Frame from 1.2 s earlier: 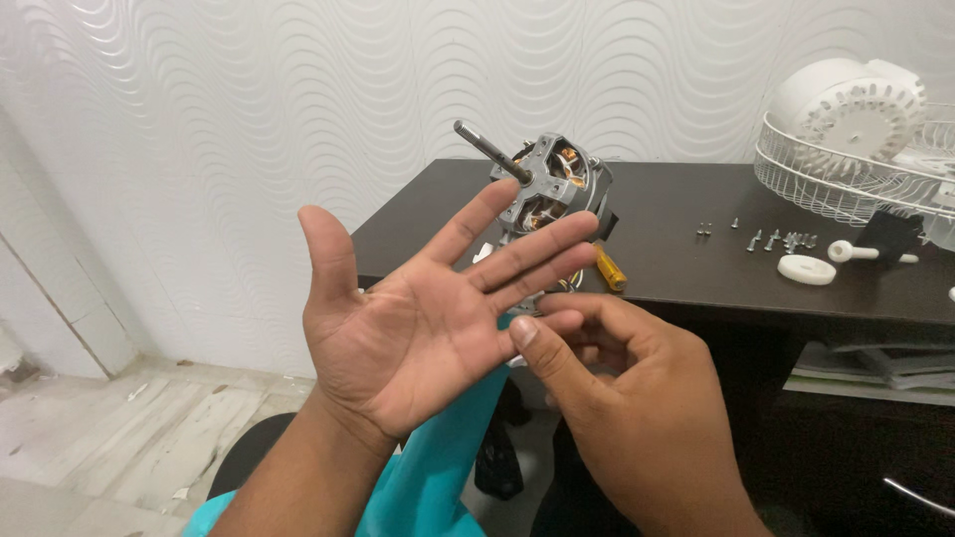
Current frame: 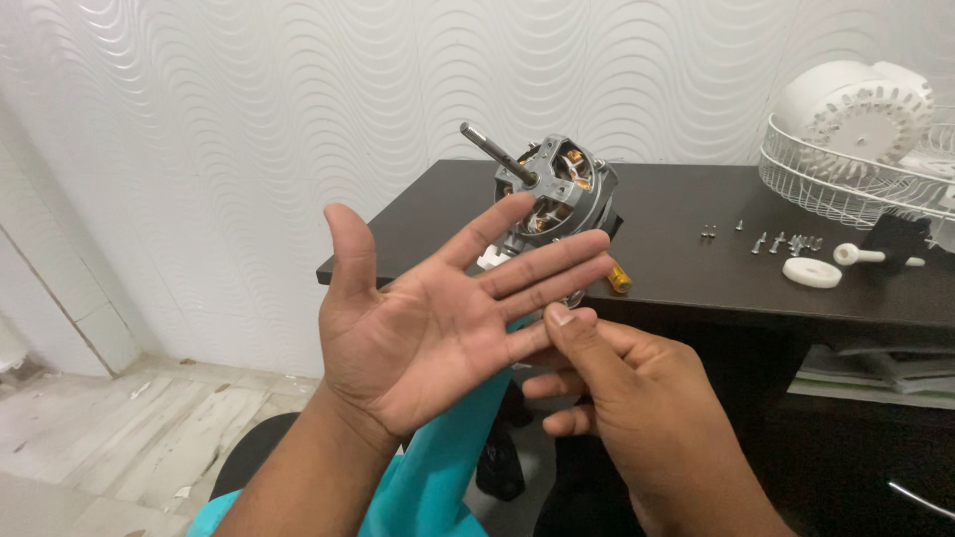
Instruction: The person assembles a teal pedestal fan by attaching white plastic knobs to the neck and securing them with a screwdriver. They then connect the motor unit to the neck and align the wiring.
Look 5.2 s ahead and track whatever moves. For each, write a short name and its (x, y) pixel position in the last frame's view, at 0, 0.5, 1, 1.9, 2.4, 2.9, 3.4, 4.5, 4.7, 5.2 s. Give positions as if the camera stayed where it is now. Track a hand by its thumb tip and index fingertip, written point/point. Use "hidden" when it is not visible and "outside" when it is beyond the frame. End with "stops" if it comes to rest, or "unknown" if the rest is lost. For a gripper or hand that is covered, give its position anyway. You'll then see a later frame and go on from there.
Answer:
teal fan body with exposed motor: (464, 418) (464, 418) (464, 418) (486, 433) (447, 419) (330, 198) (448, 157) (441, 158) (442, 163) (448, 111)
left hand: (331, 209)/(533, 197) (347, 201)/(452, 219) (521, 267)/(465, 193) (534, 278)/(504, 357) (538, 288)/(536, 297) (453, 200)/(428, 208) (516, 172)/(505, 183) (508, 159)/(504, 196) (532, 181)/(523, 175) (557, 187)/(557, 144)
right hand: (565, 313)/(535, 349) (668, 275)/(605, 324) (639, 269)/(660, 257) (613, 297)/(654, 232) (602, 260)/(624, 211) (528, 268)/(580, 129) (572, 206)/(597, 111) (565, 213)/(581, 112) (576, 218)/(606, 115) (584, 203)/(626, 115)

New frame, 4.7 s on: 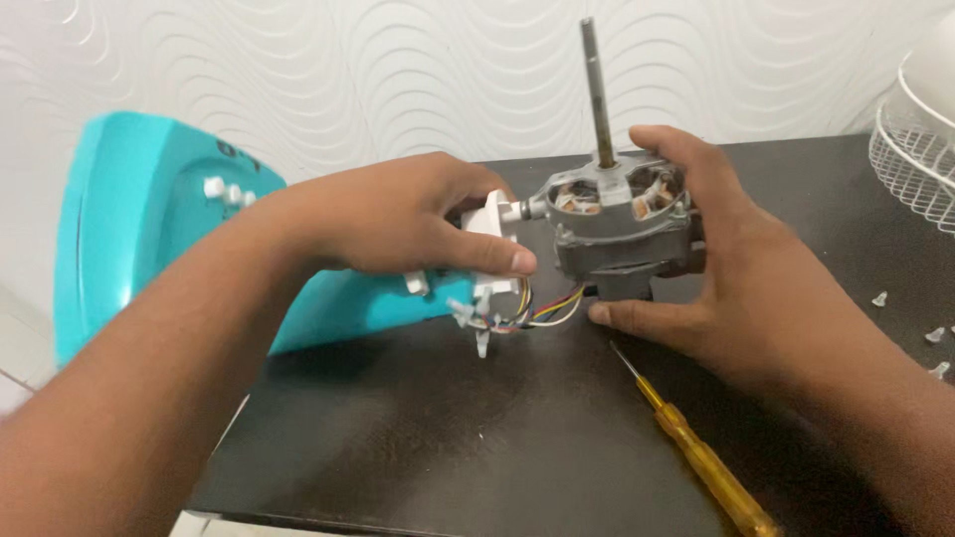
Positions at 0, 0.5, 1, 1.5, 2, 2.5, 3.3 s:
teal fan body with exposed motor: (340, 306) (330, 201) (307, 226) (328, 233) (300, 237) (313, 237) (253, 231)
left hand: (522, 269)/(505, 236) (563, 263)/(556, 174) (590, 269)/(575, 176) (590, 278)/(606, 144) (553, 278)/(576, 147) (568, 260)/(576, 154) (579, 274)/(562, 213)
right hand: (601, 318)/(640, 131) (612, 290)/(676, 130) (616, 285)/(685, 124) (602, 278)/(681, 139) (610, 299)/(681, 149) (613, 271)/(602, 207) (555, 112)/(593, 147)

